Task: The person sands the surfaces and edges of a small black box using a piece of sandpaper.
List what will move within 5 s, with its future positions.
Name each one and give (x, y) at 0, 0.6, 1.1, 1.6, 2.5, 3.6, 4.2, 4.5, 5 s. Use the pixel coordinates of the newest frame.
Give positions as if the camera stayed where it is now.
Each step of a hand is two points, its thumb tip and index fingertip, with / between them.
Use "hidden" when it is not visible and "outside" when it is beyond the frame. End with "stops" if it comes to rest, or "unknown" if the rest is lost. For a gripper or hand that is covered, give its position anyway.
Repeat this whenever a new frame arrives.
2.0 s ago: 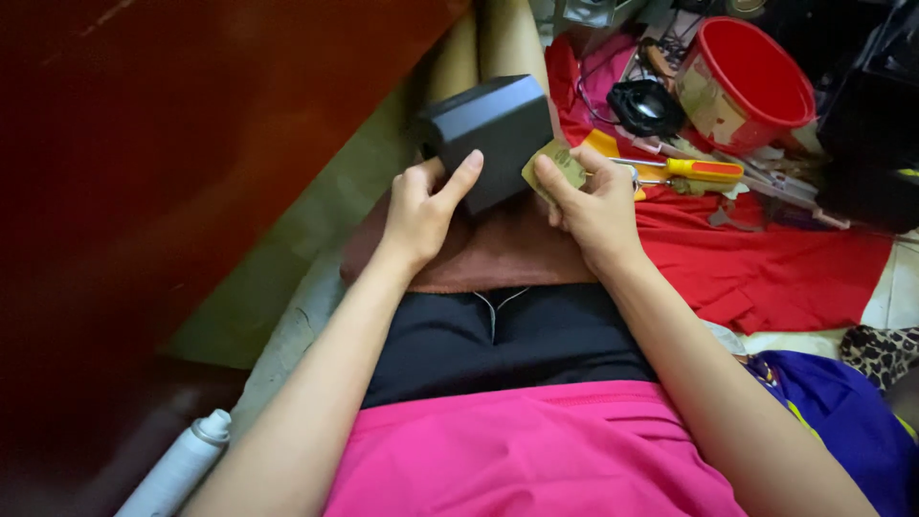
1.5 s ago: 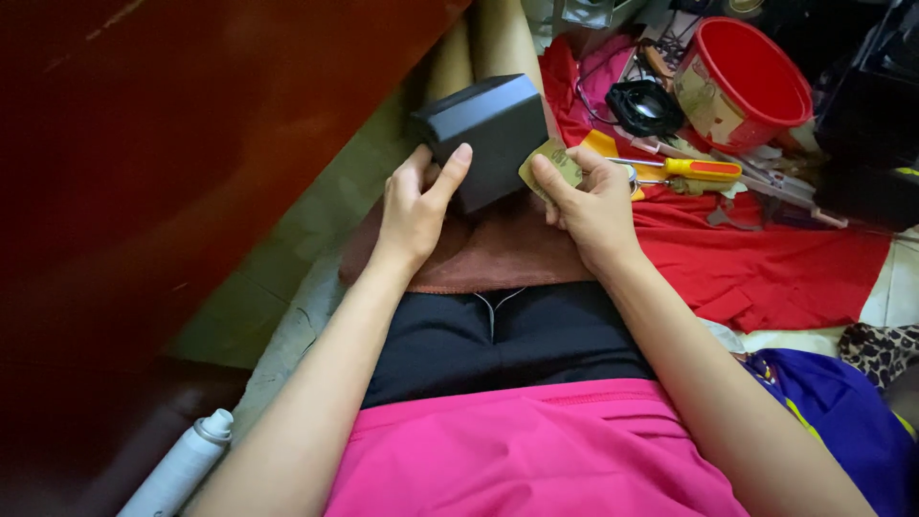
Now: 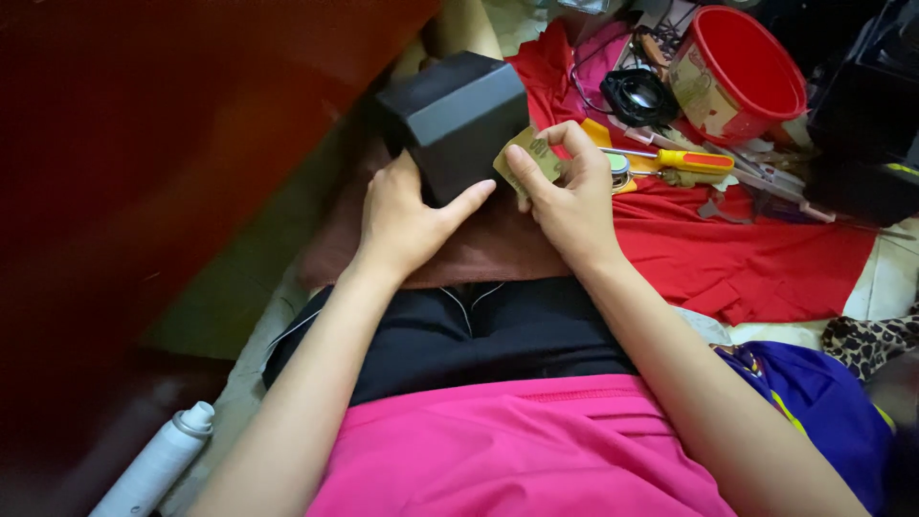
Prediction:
small black box: (455, 124) (458, 124) (435, 123) (432, 119) (429, 119) (441, 124) (442, 126) stops
piece of sandpaper: (528, 158) (510, 170) (496, 159) (524, 150) (506, 159) (525, 147) (498, 173) (471, 201) (486, 197)
left hand: (490, 189)/(441, 172) (494, 187)/(449, 188) (501, 169)/(457, 189) (498, 192)/(451, 160) (485, 186)/(442, 173) (486, 198)/(447, 174) (486, 213)/(448, 177) (468, 216)/(444, 185) (474, 218)/(450, 184)
right hand: (509, 149)/(528, 144) (493, 155)/(500, 194) (489, 166)/(494, 195) (521, 142)/(524, 187) (506, 158)/(517, 199) (523, 141)/(522, 177) (488, 166)/(504, 202) (464, 220)/(505, 232) (469, 210)/(496, 236)

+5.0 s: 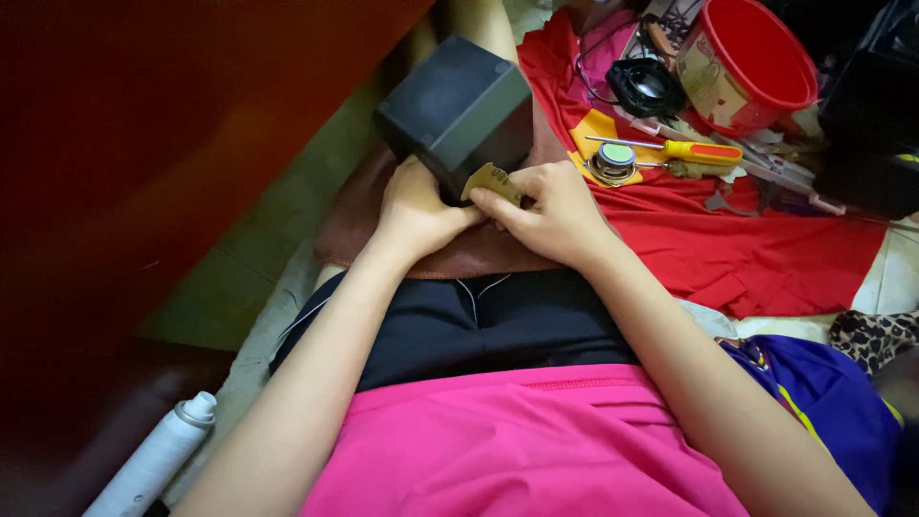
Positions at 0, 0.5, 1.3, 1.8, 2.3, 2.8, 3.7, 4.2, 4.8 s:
small black box: (454, 113) (457, 116) (458, 113) (458, 105) (444, 95) (438, 101) (473, 108) stops
piece of sandpaper: (492, 185) (493, 185) (495, 183) (501, 169) (507, 159) (501, 159) (541, 150) stops
left hand: (480, 206)/(455, 172) (486, 208)/(457, 175) (491, 208)/(458, 174) (487, 186)/(462, 175) (473, 173)/(447, 158) (489, 175)/(470, 163) (517, 186)/(475, 184) (516, 186)/(476, 179) (512, 201)/(477, 176)
right hand: (475, 198)/(503, 225) (473, 198)/(503, 228) (479, 194)/(503, 224) (485, 185)/(506, 224) (494, 172)/(512, 214) (486, 170)/(501, 214) (523, 153)/(534, 197) stops

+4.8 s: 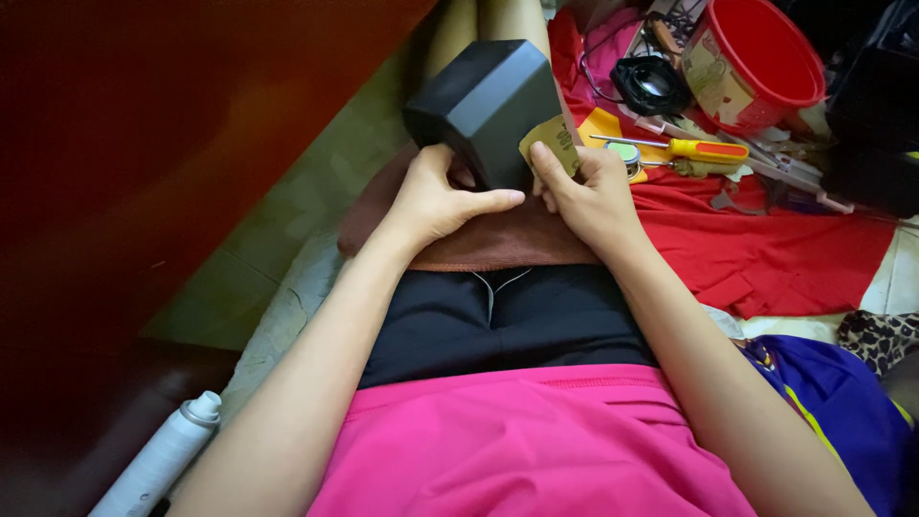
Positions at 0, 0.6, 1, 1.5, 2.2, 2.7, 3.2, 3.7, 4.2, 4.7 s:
piece of sandpaper: (549, 146) (552, 145) (552, 145) (553, 146) (577, 137) (563, 138) (579, 138) (556, 147) (598, 134) (553, 153)
left hand: (520, 200)/(484, 176) (525, 210)/(487, 178) (524, 209)/(488, 178) (521, 216)/(485, 186) (521, 223)/(489, 183) (529, 211)/(492, 187) (525, 212)/(487, 194) stops
right hand: (533, 146)/(540, 194) (535, 140)/(536, 190) (537, 139)/(537, 189) (537, 145)/(538, 194) (567, 131)/(559, 187) (547, 138)/(554, 183) (570, 140)/(578, 186) (543, 149)/(559, 191) (586, 131)/(579, 181) (543, 153)/(563, 196)

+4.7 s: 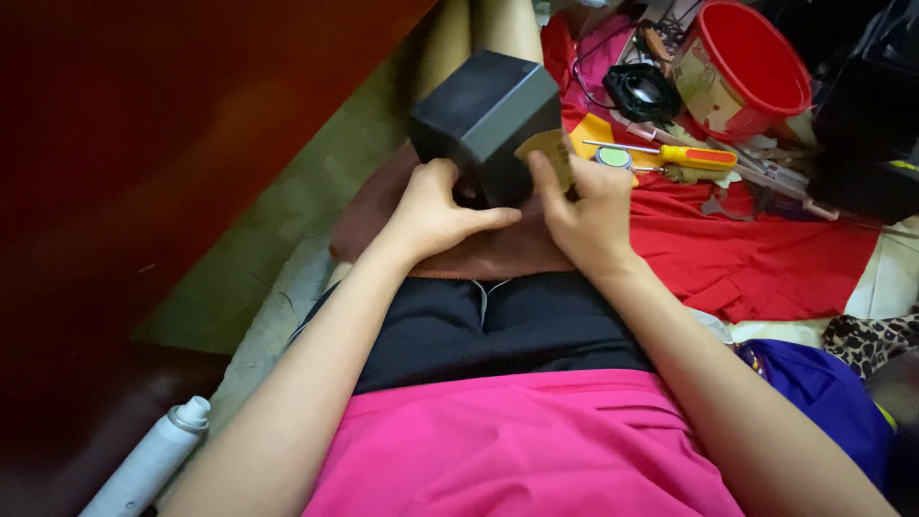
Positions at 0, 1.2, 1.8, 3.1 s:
piece of sandpaper: (546, 155) (495, 171) (557, 145) hidden
left hand: (523, 215)/(482, 198) (509, 220)/(473, 198) (508, 220)/(475, 195) (492, 193)/(464, 146)
right hand: (536, 156)/(556, 199) (495, 180)/(524, 213) (543, 149)/(548, 193) (558, 143)/(550, 122)

